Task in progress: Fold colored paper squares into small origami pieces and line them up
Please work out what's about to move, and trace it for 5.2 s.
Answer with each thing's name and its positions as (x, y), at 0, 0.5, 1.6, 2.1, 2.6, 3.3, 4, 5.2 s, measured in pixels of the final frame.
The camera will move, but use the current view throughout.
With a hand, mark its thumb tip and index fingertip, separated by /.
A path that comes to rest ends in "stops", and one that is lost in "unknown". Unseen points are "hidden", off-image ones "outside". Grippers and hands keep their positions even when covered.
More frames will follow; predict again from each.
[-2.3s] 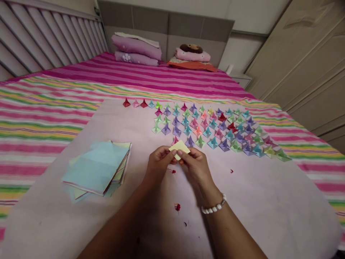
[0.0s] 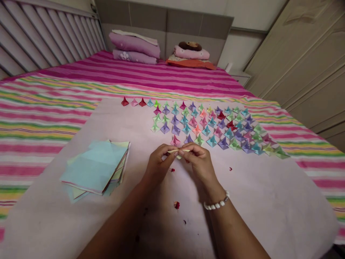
left hand: (177, 152)/(180, 152) (174, 148)/(170, 153) (177, 150)/(175, 155) (177, 152)/(180, 152) (175, 155)/(177, 149) (177, 154)/(179, 153) (175, 149)/(175, 149) (174, 148)/(173, 147)

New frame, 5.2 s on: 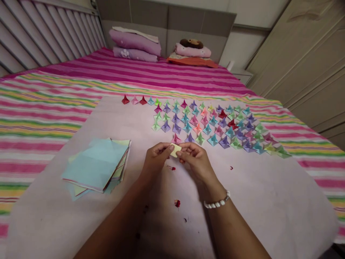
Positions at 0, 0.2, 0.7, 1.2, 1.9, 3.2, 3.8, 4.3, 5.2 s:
left hand: (175, 147)/(174, 145) (178, 150)/(170, 144) (180, 153)/(171, 149) (180, 153)/(178, 149) (175, 147)/(178, 150) (178, 149)/(176, 152) (177, 149)/(171, 148) (177, 151)/(179, 143) (176, 151)/(177, 150)

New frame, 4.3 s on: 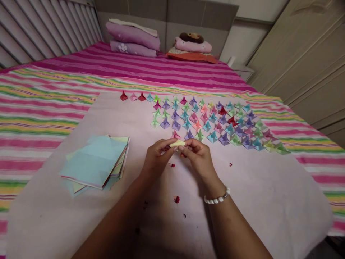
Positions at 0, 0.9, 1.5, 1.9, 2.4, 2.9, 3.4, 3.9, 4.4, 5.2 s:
pale yellow origami piece: (177, 144) (176, 146) (176, 148) (179, 147) (179, 148) (176, 150) (175, 152) stops
left hand: (177, 148)/(178, 140) (175, 147)/(176, 147) (174, 144)/(175, 150) (174, 144)/(174, 139) (176, 148)/(178, 146) (174, 146)/(174, 147) (174, 150)/(171, 151) (166, 152)/(173, 150) (170, 152)/(174, 152) (170, 152)/(174, 155)
right hand: (179, 146)/(182, 148) (178, 148)/(179, 145) (180, 144)/(180, 147) (183, 143)/(183, 143) (183, 141)/(182, 146) (178, 146)/(177, 147) (177, 148)/(177, 150) (180, 152)/(177, 152) (178, 152)/(176, 153) (176, 152)/(175, 155)

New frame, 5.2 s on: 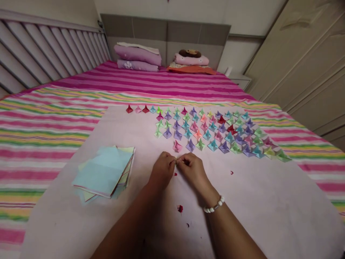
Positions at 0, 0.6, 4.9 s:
pale yellow origami piece: (176, 161) (175, 160) (121, 109)
light blue paper square: (105, 170) (105, 170) (162, 136)
left hand: (173, 161)/(177, 163) (170, 160)/(176, 157) (185, 158)/(186, 152)
right hand: (179, 161)/(178, 164) (184, 165)/(177, 164) (168, 131)/(170, 136)

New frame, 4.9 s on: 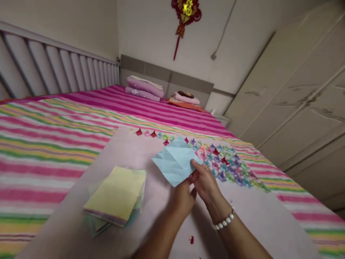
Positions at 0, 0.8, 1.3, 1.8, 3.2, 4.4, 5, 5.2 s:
light blue paper square: (177, 161) (186, 168) (190, 179) (190, 178) (188, 176) (198, 181) (199, 183) (198, 186)
left hand: (198, 183)/(197, 178) (196, 180)/(191, 168) (192, 174)/(188, 175) (192, 175)/(190, 177) (194, 180)/(190, 181) (198, 184)/(185, 179) (197, 183)/(192, 175) (196, 182)/(192, 178)
right hand: (190, 159)/(189, 162) (199, 185)/(193, 181) (198, 180)/(195, 176) (200, 178)/(197, 177) (196, 182)/(198, 183) (202, 178)/(201, 180) (203, 178)/(201, 177) (202, 179)/(202, 176)

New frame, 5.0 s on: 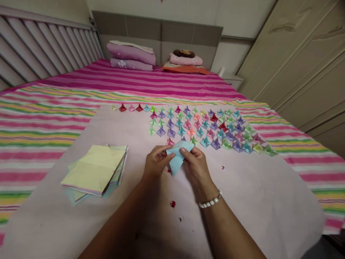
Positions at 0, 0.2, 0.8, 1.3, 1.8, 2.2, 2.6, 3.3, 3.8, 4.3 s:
light blue paper square: (178, 155) (178, 157) (178, 162) (177, 158) (177, 153) (177, 156) (177, 158) (178, 156) (176, 155) (173, 161)
left hand: (176, 155)/(173, 146) (175, 154)/(173, 150) (177, 153)/(173, 159) (171, 149)/(169, 156) (170, 148)/(170, 153) (173, 150)/(172, 160) unknown
right hand: (181, 149)/(181, 148) (180, 150)/(183, 147) (185, 146)/(190, 157) (187, 146)/(181, 149) (177, 152)/(181, 159) (184, 147)/(180, 158) (183, 148)/(180, 158) (177, 153)/(179, 154) (174, 155)/(175, 154) (177, 157)/(173, 154)

